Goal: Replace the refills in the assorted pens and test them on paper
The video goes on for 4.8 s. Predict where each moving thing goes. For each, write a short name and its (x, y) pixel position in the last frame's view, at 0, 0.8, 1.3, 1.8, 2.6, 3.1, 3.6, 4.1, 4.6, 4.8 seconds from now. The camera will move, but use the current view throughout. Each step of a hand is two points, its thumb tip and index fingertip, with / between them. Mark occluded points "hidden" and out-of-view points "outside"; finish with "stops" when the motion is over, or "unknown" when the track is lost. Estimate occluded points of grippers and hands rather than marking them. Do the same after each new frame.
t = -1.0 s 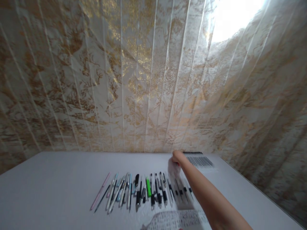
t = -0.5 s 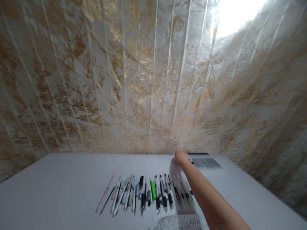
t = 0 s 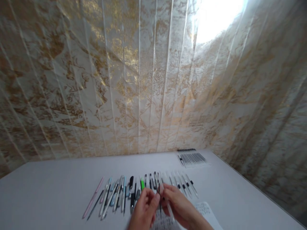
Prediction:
thin black ink refill: (160, 203) (128, 174) (141, 187) (141, 188) (172, 186) (168, 208) (167, 208) hidden hidden hidden
translucent pen barrel: (167, 204) (152, 211) (153, 213) (153, 212) (170, 211) (168, 210) (166, 211) (158, 197) (161, 202) (163, 206)
small pen end cap with clip: hidden hidden hidden hidden (153, 206) (158, 208) (159, 201) (153, 195) (153, 195) (153, 193)
left hand: (160, 193)/(155, 202) (138, 173)/(136, 185) (148, 180)/(145, 193) (150, 180)/(145, 194) (159, 209)/(154, 197) (164, 205)/(155, 205) (161, 199)/(159, 202) (153, 185)/(152, 188) (154, 187)/(152, 193) (154, 187)/(153, 190)
right hand: (158, 188)/(162, 196) (147, 214)/(142, 229) (146, 216)/outside (147, 215)/outside (170, 185)/(161, 182) (173, 184)/(163, 181) (172, 183)/(162, 181) (156, 197)/(154, 202) (156, 200)/(157, 206) (156, 194)/(154, 210)

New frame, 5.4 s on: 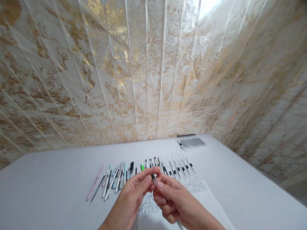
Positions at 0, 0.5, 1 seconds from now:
right hand: (154, 181)/(158, 190) (156, 180)/(156, 194) (154, 180)/(153, 193)

